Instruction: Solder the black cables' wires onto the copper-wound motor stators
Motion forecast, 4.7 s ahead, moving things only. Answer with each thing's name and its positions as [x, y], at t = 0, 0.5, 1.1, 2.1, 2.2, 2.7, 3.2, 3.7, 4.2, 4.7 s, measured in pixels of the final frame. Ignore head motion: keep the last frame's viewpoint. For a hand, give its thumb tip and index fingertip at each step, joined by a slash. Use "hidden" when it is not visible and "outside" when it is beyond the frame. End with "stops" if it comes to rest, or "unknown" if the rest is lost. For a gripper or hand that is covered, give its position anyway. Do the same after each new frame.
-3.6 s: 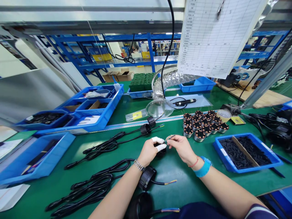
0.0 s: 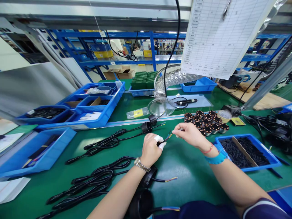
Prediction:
small black insulating sleeve: [172, 133] [172, 135] [169, 140] [172, 137] [172, 138] [168, 142] [169, 142] [170, 139] hidden hidden
left hand: [164, 143]/[162, 143] [165, 142]/[163, 142] [166, 144]/[165, 144] [166, 144]/[165, 143] [166, 144]/[165, 144] [167, 145]/[166, 145] [167, 145]/[166, 145] [168, 144]/[170, 141] [170, 147]/[170, 147] [170, 146]/[169, 145]
right hand: [173, 132]/[176, 136] [173, 133]/[175, 136] [169, 135]/[172, 138] [174, 136]/[174, 138] [173, 137]/[174, 140] [170, 140]/[172, 142] [170, 139]/[172, 142] [172, 139]/[171, 140] [169, 147]/[172, 147] [170, 142]/[170, 146]

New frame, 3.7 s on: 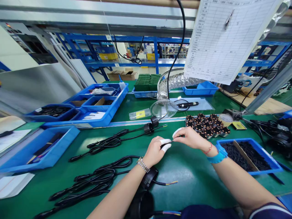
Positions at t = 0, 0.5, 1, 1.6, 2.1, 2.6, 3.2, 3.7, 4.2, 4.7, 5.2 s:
black power cable with round cap: [125, 161] [125, 162] [125, 162] [125, 161] [125, 161] [126, 161] [121, 162] [122, 150] [121, 144] stops
black power cable with round cap: [109, 173] [109, 173] [109, 173] [109, 173] [109, 173] [109, 173] [109, 173] [109, 173] [107, 164] [130, 167] [137, 166]
left hand: [170, 145]/[171, 142] [172, 148]/[171, 148] [171, 147]/[171, 146] [168, 143]/[171, 143] [168, 144]/[169, 142] [170, 144]/[170, 144] [107, 169]/[110, 162] [110, 157]/[112, 153] [106, 150]/[108, 141] [176, 160]/[176, 161] [177, 160]/[178, 159]
right hand: [174, 140]/[173, 141] [171, 148]/[174, 149] [172, 144]/[172, 147] [175, 138]/[173, 137] [169, 140]/[171, 142] [170, 140]/[172, 141] [163, 152]/[161, 148] [165, 138]/[166, 132] [166, 172]/[168, 175] [178, 157]/[177, 157] [223, 148]/[218, 149]

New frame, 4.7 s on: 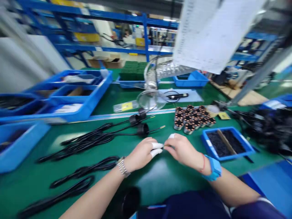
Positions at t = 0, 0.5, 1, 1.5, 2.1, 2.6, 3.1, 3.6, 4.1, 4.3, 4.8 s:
black power cable with round cap: [109, 163] [126, 159] [128, 156] [128, 156] [125, 156] [110, 158] stops
left hand: [163, 151]/[164, 152] [165, 151]/[166, 150] [165, 152]/[166, 150] [165, 151]/[167, 150] [164, 149]/[167, 147] [163, 147]/[165, 144] stops
right hand: [165, 148]/[165, 149] [209, 137]/[205, 138] [220, 150]/[216, 150] [219, 150]/[218, 152] [220, 145]/[217, 144] [176, 135]/[174, 134] [176, 134]/[174, 134] [175, 134]/[174, 134] [175, 135]/[174, 136] [175, 135]/[174, 136] [169, 139]/[170, 141]

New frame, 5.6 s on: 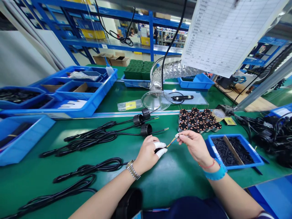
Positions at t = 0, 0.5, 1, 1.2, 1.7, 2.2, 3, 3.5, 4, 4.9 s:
right hand: [180, 137]/[179, 136] [179, 137]/[177, 137] [179, 137]/[178, 138] [178, 137]/[177, 138] [177, 140]/[177, 140] [167, 144]/[168, 147] [176, 135]/[175, 135] [175, 139]/[174, 138] [175, 137]/[175, 138] [179, 135]/[177, 134]

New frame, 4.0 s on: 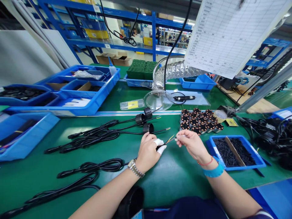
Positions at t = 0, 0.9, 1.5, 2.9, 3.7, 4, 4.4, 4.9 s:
small black insulating sleeve: [177, 136] [178, 133] [177, 133] [176, 136] [176, 139] [168, 144] [167, 142] [166, 146]
right hand: [177, 136]/[177, 138] [181, 134]/[179, 133] [178, 134]/[176, 133] [176, 136]/[177, 137] [178, 139]/[177, 140] [169, 145]/[169, 146] [183, 137]/[184, 130] [182, 143]/[180, 140]

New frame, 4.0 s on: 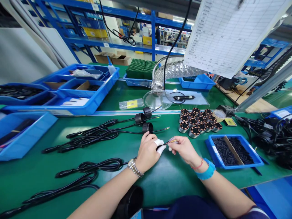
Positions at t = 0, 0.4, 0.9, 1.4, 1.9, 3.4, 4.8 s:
left hand: [164, 145]/[165, 144] [165, 145]/[166, 143] [163, 146]/[162, 147] [163, 147]/[161, 148] [163, 147]/[161, 148] [165, 148]/[162, 148] [112, 159]/[116, 145]
right hand: [168, 144]/[168, 145] [182, 136]/[183, 130] [181, 143]/[179, 139] [180, 145]/[183, 136] [180, 144]/[180, 135] [177, 142]/[175, 143] [162, 153]/[159, 150]

